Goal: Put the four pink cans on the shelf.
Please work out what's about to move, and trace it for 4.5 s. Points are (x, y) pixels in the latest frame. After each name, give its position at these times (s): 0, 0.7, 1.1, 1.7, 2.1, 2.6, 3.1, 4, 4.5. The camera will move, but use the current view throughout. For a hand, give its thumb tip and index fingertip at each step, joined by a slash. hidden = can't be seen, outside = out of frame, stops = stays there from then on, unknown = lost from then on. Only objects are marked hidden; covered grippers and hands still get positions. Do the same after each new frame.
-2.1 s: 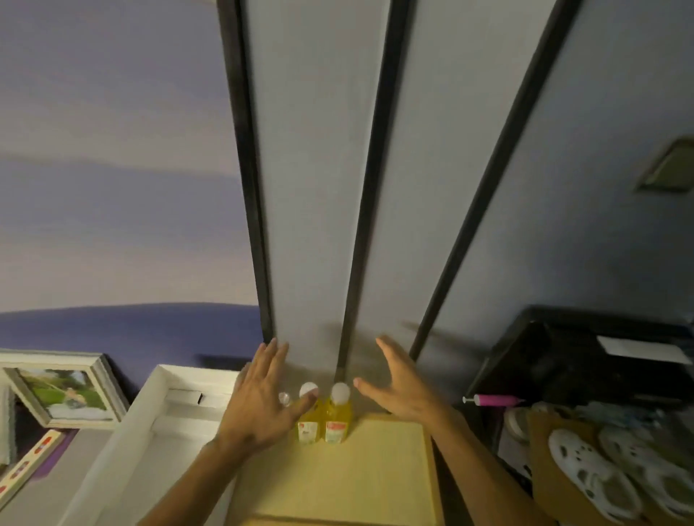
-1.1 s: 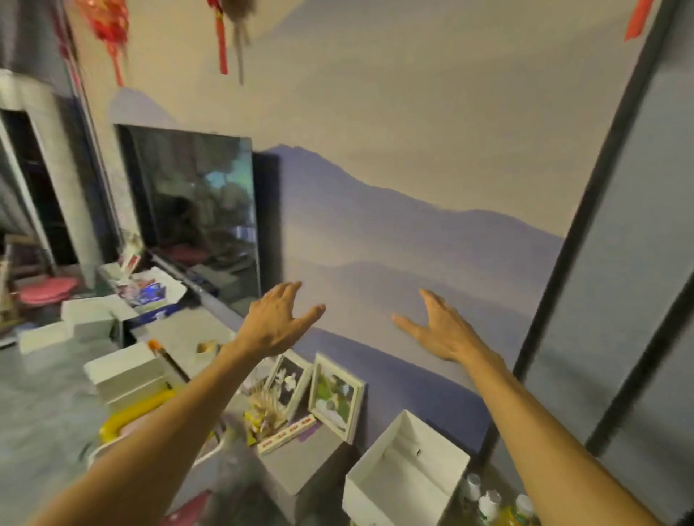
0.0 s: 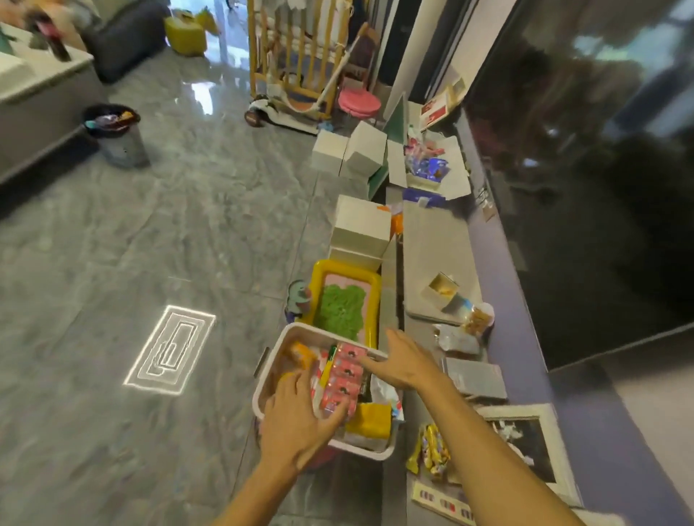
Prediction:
four-pack of pink cans: (345, 380) (341, 383) (365, 361) hidden hidden hidden hidden hidden hidden
left hand: (350, 395)/(316, 364) (358, 418)/(326, 391) (355, 409)/(346, 349) outside unknown
right hand: (352, 355)/(378, 330) (327, 359)/(356, 341) (372, 326)/(408, 322) unknown

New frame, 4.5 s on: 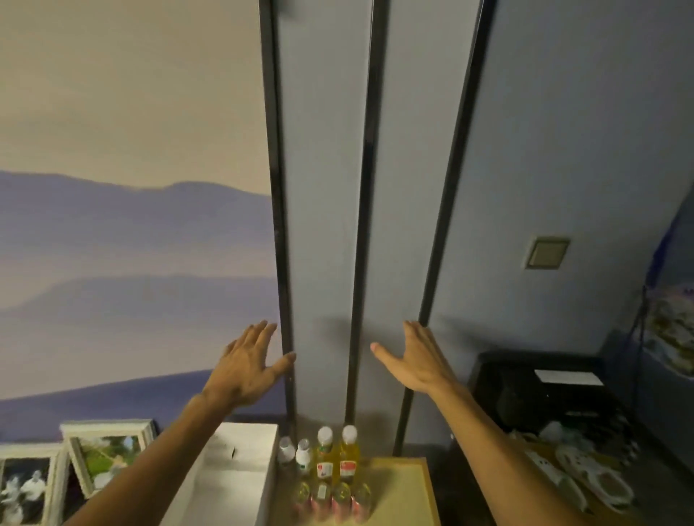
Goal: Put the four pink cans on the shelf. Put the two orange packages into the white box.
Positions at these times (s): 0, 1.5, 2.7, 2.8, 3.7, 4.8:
small orange package: outside outside outside outside outside (46, 416)
small orange package: outside outside outside outside outside (106, 386)
left hand: (292, 348)/(274, 319) outside outside outside outside (54, 436)/(65, 400)
right hand: (372, 341)/(407, 315) outside outside outside outside (113, 393)/(138, 378)

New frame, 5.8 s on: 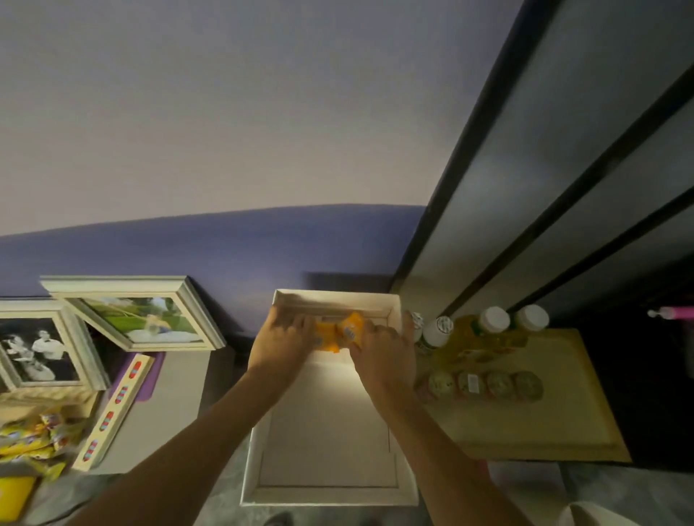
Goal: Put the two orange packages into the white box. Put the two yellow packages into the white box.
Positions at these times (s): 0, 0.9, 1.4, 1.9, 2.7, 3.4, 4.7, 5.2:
small orange package: (325, 335) (288, 360) stops
flat yellow and clear package: outside outside outside outside outside outside hidden (239, 351)
crumpled yellow and clear package: outside outside outside outside outside outside hidden (446, 471)
left hand: (298, 343)/(310, 305) (140, 249)/(113, 150) unknown
right hand: (353, 339)/(365, 336) (351, 231)/(447, 165) unknown

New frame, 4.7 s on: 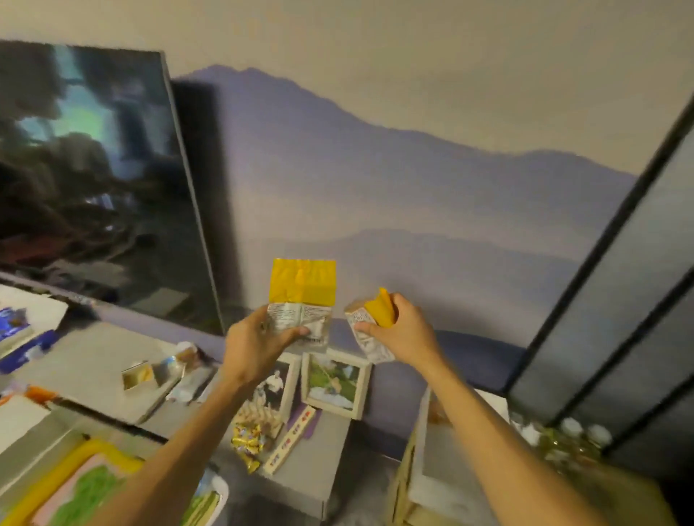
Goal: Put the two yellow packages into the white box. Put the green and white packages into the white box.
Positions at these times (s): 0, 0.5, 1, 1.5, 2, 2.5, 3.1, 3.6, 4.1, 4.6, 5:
flat yellow and clear package: (301, 300) (474, 364) (452, 414) (447, 421) stops
crumpled yellow and clear package: (372, 324) (536, 392) (488, 429) (478, 443) (480, 460) stops
white and blue package: (179, 472) (179, 472) (179, 472) (179, 472) (179, 472) (179, 472) (179, 472) (179, 472) (179, 472) (173, 476) (171, 459)
left hand: (307, 325)/(289, 313) (478, 387)/(453, 373) (455, 433)/(435, 415) (451, 436)/(434, 408) (461, 360)/(436, 328) (439, 259)/(409, 232) (199, 356)/(144, 334) (48, 457)/outside (120, 505)/(91, 525) (150, 520)/outside (133, 514)/(110, 510)
right hand: (356, 323)/(380, 309) (512, 383)/(535, 384) (474, 427)/(492, 432) (463, 438)/(492, 431) (494, 368)/(526, 350) (495, 276)/(532, 258) (279, 336)/(303, 291) (114, 429)/(146, 377) (143, 492)/(165, 452) (165, 493)/(181, 462) (164, 470)/(180, 449)

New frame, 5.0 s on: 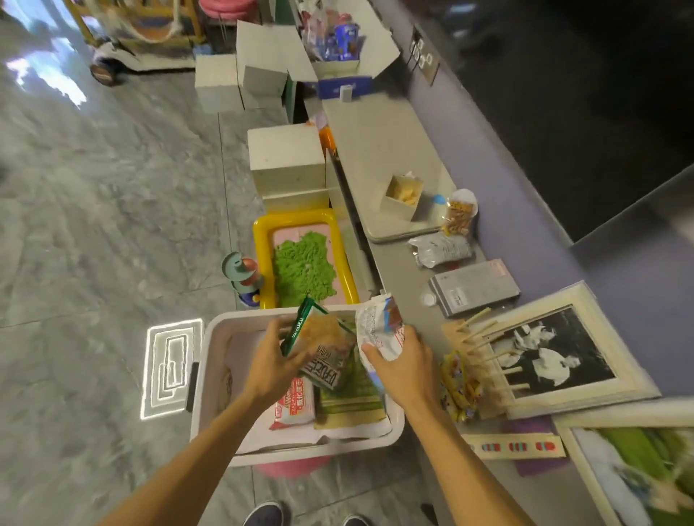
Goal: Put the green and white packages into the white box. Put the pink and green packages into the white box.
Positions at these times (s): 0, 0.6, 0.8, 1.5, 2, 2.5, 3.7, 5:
dark green cracker package: (321, 346) outside hidden hidden hidden outside outside outside
white and blue package: (380, 335) outside hidden hidden hidden outside hidden hidden
left hand: (313, 349)/(301, 323) outside unknown
right hand: (367, 343)/(395, 334) outside unknown

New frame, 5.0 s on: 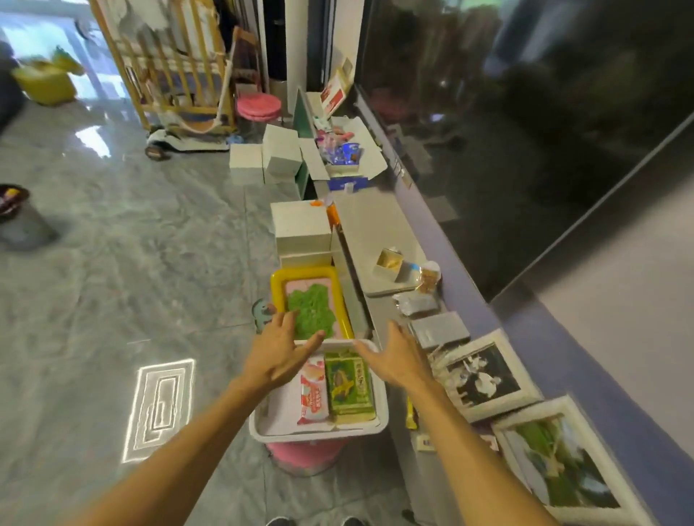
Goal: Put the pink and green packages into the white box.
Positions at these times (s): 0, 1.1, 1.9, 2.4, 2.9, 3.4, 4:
pink and white package: (312, 390) (299, 375) (428, 268) outside outside outside outside
green sunflower seed package: (349, 386) (347, 380) (513, 302) outside outside outside outside
left hand: (325, 331)/(300, 311) (312, 397)/(294, 372) (438, 315)/(418, 252) outside outside outside outside
right hand: (352, 338)/(385, 319) (320, 389)/(360, 364) (460, 313)/(559, 290) outside outside outside outside

